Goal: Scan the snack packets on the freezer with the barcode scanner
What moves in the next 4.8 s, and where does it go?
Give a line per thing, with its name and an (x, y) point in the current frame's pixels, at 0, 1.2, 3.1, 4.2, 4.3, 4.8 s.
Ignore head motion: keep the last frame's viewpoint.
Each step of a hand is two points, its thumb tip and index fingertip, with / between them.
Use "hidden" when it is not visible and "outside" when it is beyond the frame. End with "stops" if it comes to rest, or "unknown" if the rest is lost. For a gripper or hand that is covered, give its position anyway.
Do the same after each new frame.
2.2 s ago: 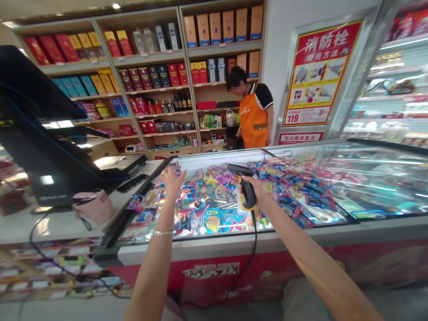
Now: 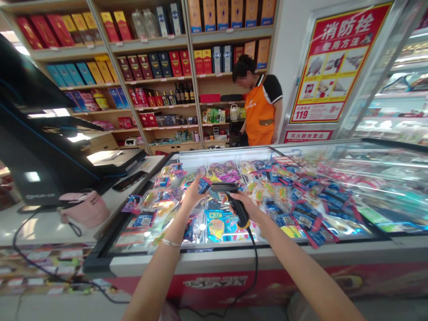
black and yellow barcode scanner: (235, 202) (235, 202) (348, 199) (227, 202) stops
left hand: (209, 194)/(205, 176) (207, 190)/(201, 184) (232, 184)/(228, 170) (193, 179)/(197, 178) (190, 179)/(195, 178) (192, 184)/(189, 181)
right hand: (231, 194)/(226, 198) (230, 195)/(227, 198) (349, 193)/(331, 189) (223, 193)/(219, 200) (222, 195)/(217, 199) (220, 196)/(215, 200)

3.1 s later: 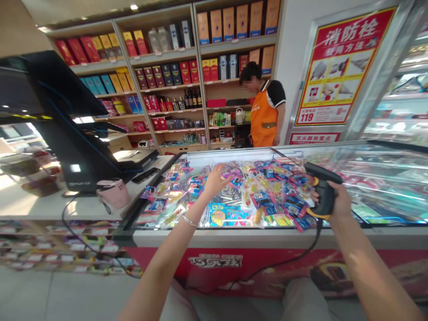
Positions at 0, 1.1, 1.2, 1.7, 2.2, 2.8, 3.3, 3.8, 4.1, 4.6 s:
black and yellow barcode scanner: (324, 188) (226, 191) (226, 192) (224, 194) (225, 192) (226, 192) (292, 172) (330, 200) (325, 203) (297, 167)
blue and pink snack packet: hidden (199, 181) (199, 181) (197, 179) (198, 178) (198, 179) (226, 159) (264, 192) (263, 193) hidden
left hand: (231, 177)/(228, 166) (198, 174)/(202, 174) (196, 174)/(200, 173) (197, 178)/(195, 176) (199, 176)/(197, 175) (199, 176)/(195, 174) (233, 162)/(229, 156) (272, 195)/(273, 186) (272, 195)/(273, 188) (211, 156)/(209, 147)
right hand: (325, 183)/(311, 180) (223, 184)/(219, 190) (221, 186)/(218, 189) (220, 186)/(216, 190) (222, 185)/(216, 188) (223, 184)/(219, 188) (293, 164)/(281, 167) (330, 192)/(318, 192) (323, 193)/(315, 194) (290, 156)/(275, 160)

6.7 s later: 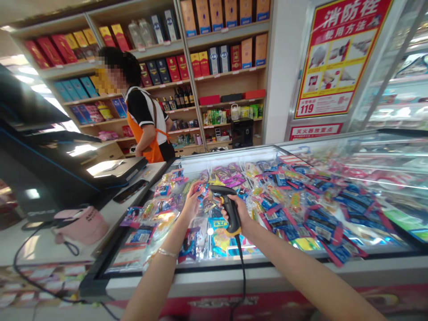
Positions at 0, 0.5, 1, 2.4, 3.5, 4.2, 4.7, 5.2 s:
black and yellow barcode scanner: (229, 206) (229, 205) (264, 187) hidden (217, 211) (218, 212) (248, 187) (360, 219)
blue and pink snack packet: hidden hidden hidden hidden (186, 197) (187, 197) (190, 179) (263, 200)
left hand: (203, 190)/(201, 183) (205, 193)/(200, 185) (211, 183)/(208, 177) (153, 159)/(142, 146) (187, 206)/(190, 189) (188, 206)/(190, 189) (194, 185)/(186, 170) (269, 206)/(263, 189)
right hand: (228, 196)/(218, 196) (228, 194)/(220, 196) (263, 177)/(253, 181) unknown

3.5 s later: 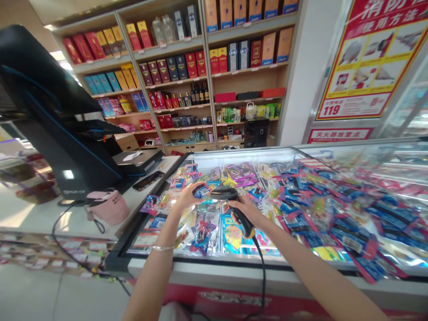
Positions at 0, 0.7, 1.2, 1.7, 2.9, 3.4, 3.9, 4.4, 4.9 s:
black and yellow barcode scanner: (235, 208) (235, 209) (272, 186) (404, 234) (252, 209) (235, 218) (237, 214) (237, 215) (238, 217)
blue and pink snack packet: (201, 191) (202, 191) (208, 173) (283, 202) hidden hidden hidden hidden hidden
clear yellow snack packet: hidden hidden hidden hidden hidden (187, 193) (195, 183) (203, 186) (204, 187)
left hand: (202, 200)/(205, 184) (202, 200)/(205, 183) (212, 179)/(205, 164) (290, 208)/(283, 190) unknown
right hand: (228, 202)/(227, 209) (228, 204)/(229, 211) (268, 175)/(254, 176) (408, 226)/(380, 218) (246, 197)/(239, 205) (231, 208)/(228, 220) (233, 204)/(229, 215) (229, 209)/(229, 216) (228, 210)/(229, 217)

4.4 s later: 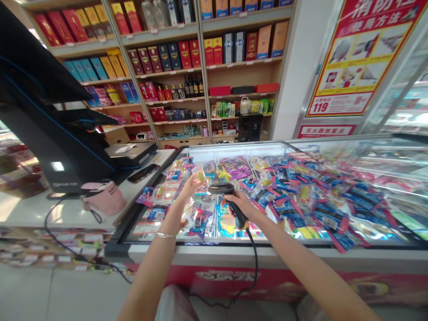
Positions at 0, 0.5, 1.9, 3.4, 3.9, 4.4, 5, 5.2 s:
left hand: (207, 182)/(202, 175) (208, 184)/(205, 179) (210, 185)/(205, 184) unknown

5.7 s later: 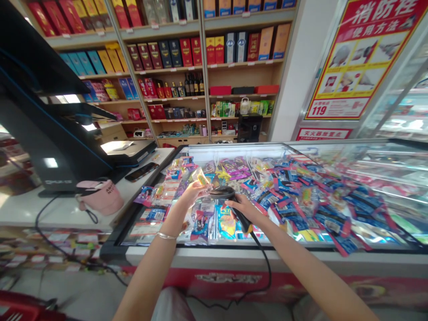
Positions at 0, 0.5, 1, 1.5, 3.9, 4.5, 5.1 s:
black and yellow barcode scanner: (233, 204) (263, 196) (376, 205) (366, 211) (232, 207) (238, 197) (241, 199)
clear yellow snack packet: (201, 179) (206, 172) (282, 173) (298, 185) hidden hidden hidden
left hand: (212, 186)/(207, 186) (214, 179)/(206, 170) (289, 180)/(280, 166) (303, 188)/(297, 177) (213, 181)/(210, 179) (209, 176)/(206, 173) (212, 178)/(208, 174)
right hand: (225, 202)/(226, 207) (255, 190)/(250, 188) (373, 197)/(356, 191) (364, 203)/(352, 198) (223, 202)/(223, 209) (229, 192)/(231, 197) (231, 195)/(232, 197)

